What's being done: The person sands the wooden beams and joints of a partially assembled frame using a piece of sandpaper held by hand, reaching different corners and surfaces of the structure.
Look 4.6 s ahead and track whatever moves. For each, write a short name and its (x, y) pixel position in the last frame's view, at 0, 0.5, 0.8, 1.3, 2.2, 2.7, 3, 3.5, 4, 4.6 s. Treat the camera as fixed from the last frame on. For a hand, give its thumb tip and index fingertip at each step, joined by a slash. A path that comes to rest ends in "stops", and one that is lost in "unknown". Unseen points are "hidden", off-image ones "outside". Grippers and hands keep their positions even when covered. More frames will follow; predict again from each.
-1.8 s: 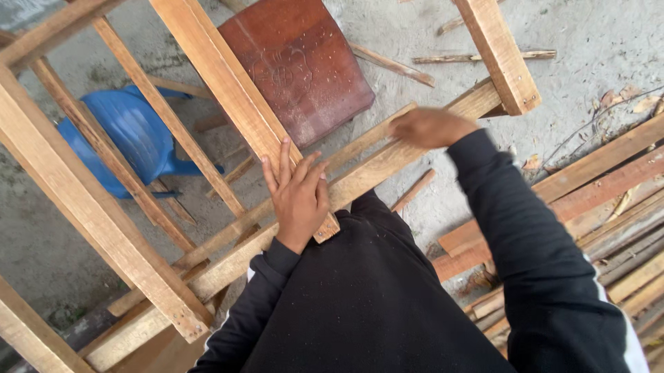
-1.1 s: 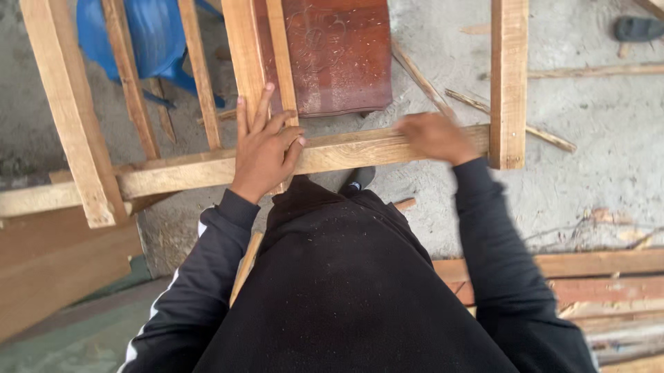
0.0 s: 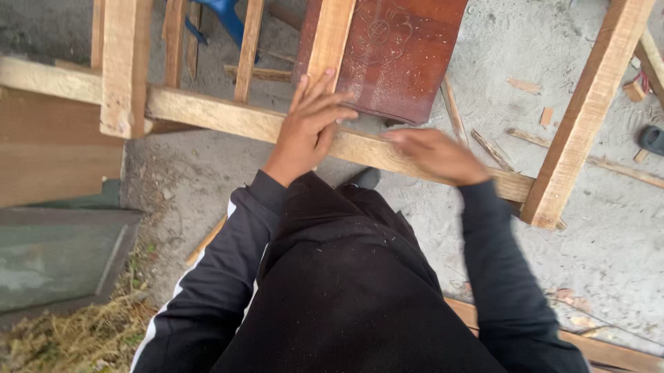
worn reddish-brown piece of sandpaper: hidden (437, 148) (433, 149) (483, 170) (475, 166) (495, 170) (437, 154) (412, 136) (410, 183) (458, 188)
left hand: (335, 119)/(355, 117) (354, 125)/(359, 117) (360, 131)/(354, 128) (364, 132)/(355, 132) (363, 135)/(356, 132) (372, 131)/(365, 124) (366, 125)/(363, 125) (352, 130)/(352, 130) (355, 136)/(364, 126) (360, 134)/(369, 128)
right hand: (394, 144)/(383, 142) (418, 157)/(427, 145) (417, 157)/(428, 141) (463, 171)/(469, 171) (467, 168)/(469, 173) (474, 176)/(480, 171) (425, 161)/(432, 154) (394, 142)/(401, 141) (429, 182)/(428, 184) (475, 193)/(468, 194)

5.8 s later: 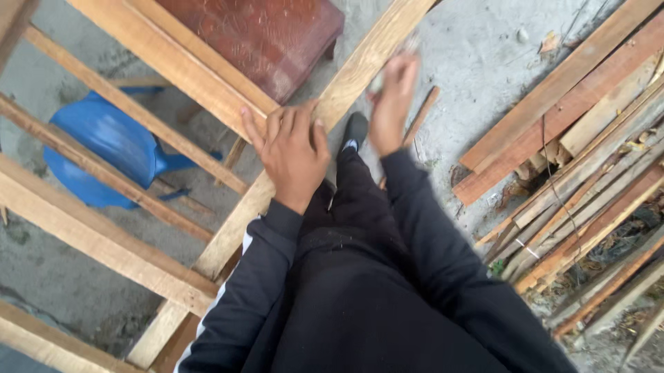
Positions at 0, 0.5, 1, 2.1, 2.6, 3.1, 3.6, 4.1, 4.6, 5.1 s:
worn reddish-brown piece of sandpaper: (382, 77) (360, 101) (359, 104) (284, 118) (262, 82) (236, 178) (219, 209) (204, 237) hidden hidden
left hand: (319, 121)/(315, 101) (292, 123)/(290, 101) (292, 119)/(296, 110) (187, 197)/(194, 189) (182, 235)/(182, 225) (234, 225)/(223, 204) (235, 231)/(220, 209) (173, 260)/(173, 248) (172, 257)/(170, 245) (169, 255)/(167, 244)
right hand: (395, 64)/(396, 55) (361, 103)/(358, 99) (351, 106)/(347, 112) (294, 114)/(294, 107) (283, 87)/(288, 87) (251, 194)/(243, 174) (227, 208)/(229, 198) (214, 238)/(217, 228) (214, 240)/(224, 231) (205, 246)/(209, 241)

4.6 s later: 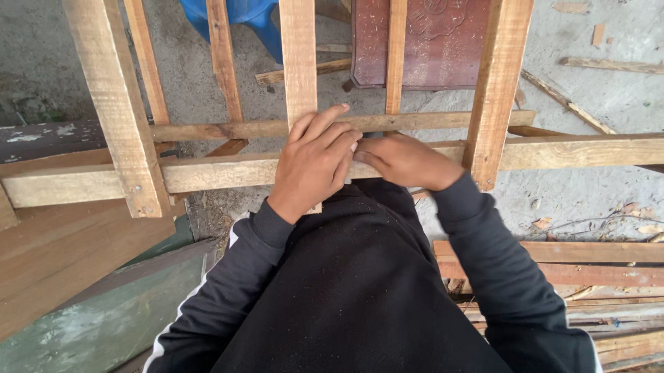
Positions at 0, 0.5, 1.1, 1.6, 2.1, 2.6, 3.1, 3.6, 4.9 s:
worn reddish-brown piece of sandpaper: hidden hidden (388, 146) (389, 146) (393, 131) (397, 143) (371, 142) hidden (408, 138)
left hand: (352, 145)/(356, 133) (345, 140)/(351, 129) (341, 136)/(350, 125) (343, 136)/(348, 125) (344, 135)/(348, 123) (345, 135)/(348, 122) (343, 135)/(347, 121) (340, 132)/(345, 117) (362, 141)/(368, 135)
right hand: (360, 158)/(359, 155) (361, 159)/(350, 153) (399, 144)/(396, 129) (381, 142)/(373, 134) (391, 132)/(379, 121) (396, 136)/(387, 136) (372, 149)/(364, 149) (347, 150)/(345, 150) (417, 154)/(422, 141)

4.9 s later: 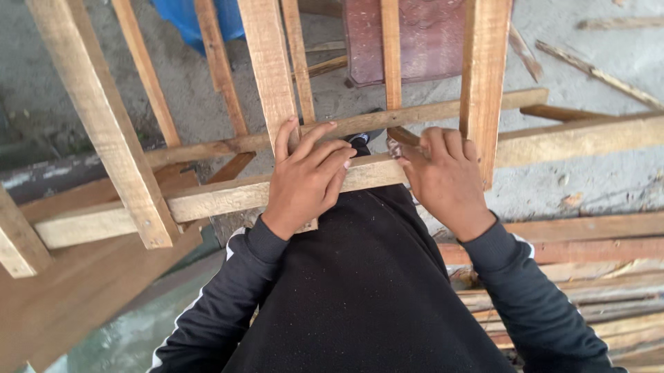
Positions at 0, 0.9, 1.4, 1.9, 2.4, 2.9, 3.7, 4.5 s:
worn reddish-brown piece of sandpaper: (395, 150) (391, 164) (424, 159) (423, 183) (416, 196) (423, 189) (443, 180) (420, 195)
left hand: (345, 162)/(352, 155) (351, 188)/(357, 181) (356, 181)/(361, 177) stops
right hand: (406, 165)/(410, 152) (392, 170)/(391, 176) (425, 162)/(428, 166) (430, 192)/(434, 185) (420, 186)/(422, 193) (415, 197)/(439, 185) (445, 183)/(431, 170) (427, 192)/(424, 188)

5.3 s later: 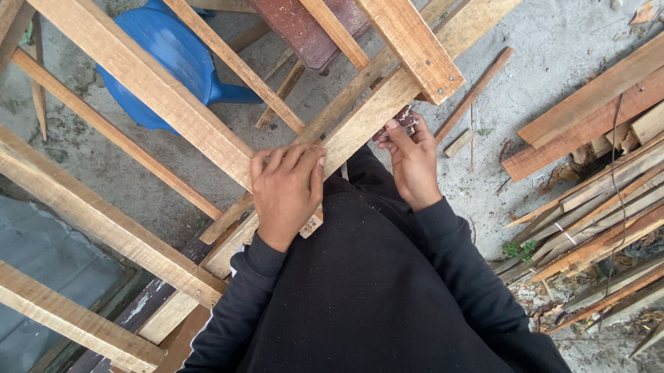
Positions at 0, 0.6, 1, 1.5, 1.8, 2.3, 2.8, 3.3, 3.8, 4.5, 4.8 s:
worn reddish-brown piece of sandpaper: (399, 123) (402, 121) (406, 116) (368, 154) (392, 131) (394, 129) (340, 181) (340, 186) (337, 183) (383, 135) (338, 141)
right hand: (392, 122)/(394, 118) (405, 115)/(397, 119) (406, 116)/(397, 122) (369, 142)/(365, 146) (393, 126)/(385, 130) (390, 133)/(379, 135) (342, 170)/(337, 180) (333, 178)/(328, 185) (326, 189)/(322, 194) (379, 133)/(384, 132) (347, 138)/(342, 131)

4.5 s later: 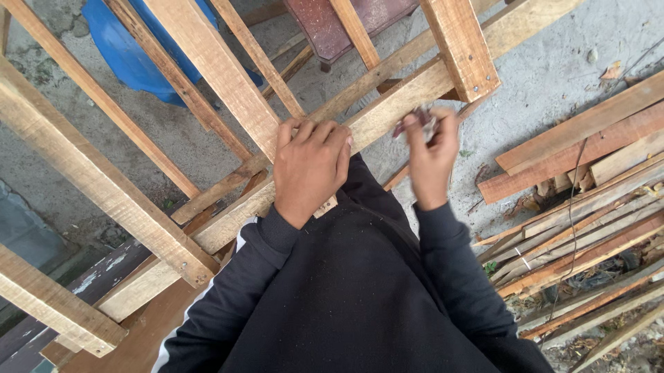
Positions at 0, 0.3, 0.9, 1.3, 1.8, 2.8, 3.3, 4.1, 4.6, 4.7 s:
worn reddish-brown piece of sandpaper: (415, 120) (372, 117) (318, 135) (271, 150) (230, 195) (206, 188) (227, 205) (214, 212) (207, 215) (202, 217)
left hand: (347, 137)/(344, 133) (346, 135)/(343, 130) (312, 151)/(314, 147) (236, 198)/(241, 193) (175, 221)/(180, 212) (169, 224)/(173, 218) (174, 222)/(174, 214) (167, 220)/(167, 212) stops
right hand: (412, 118)/(417, 117) (381, 116)/(380, 107) (332, 159)/(327, 150) (286, 164)/(276, 154) (245, 192)/(235, 185) (206, 185)/(189, 174) (212, 216)/(233, 192) (231, 199)/(240, 202) (210, 215)/(222, 214) (202, 219)/(211, 217)

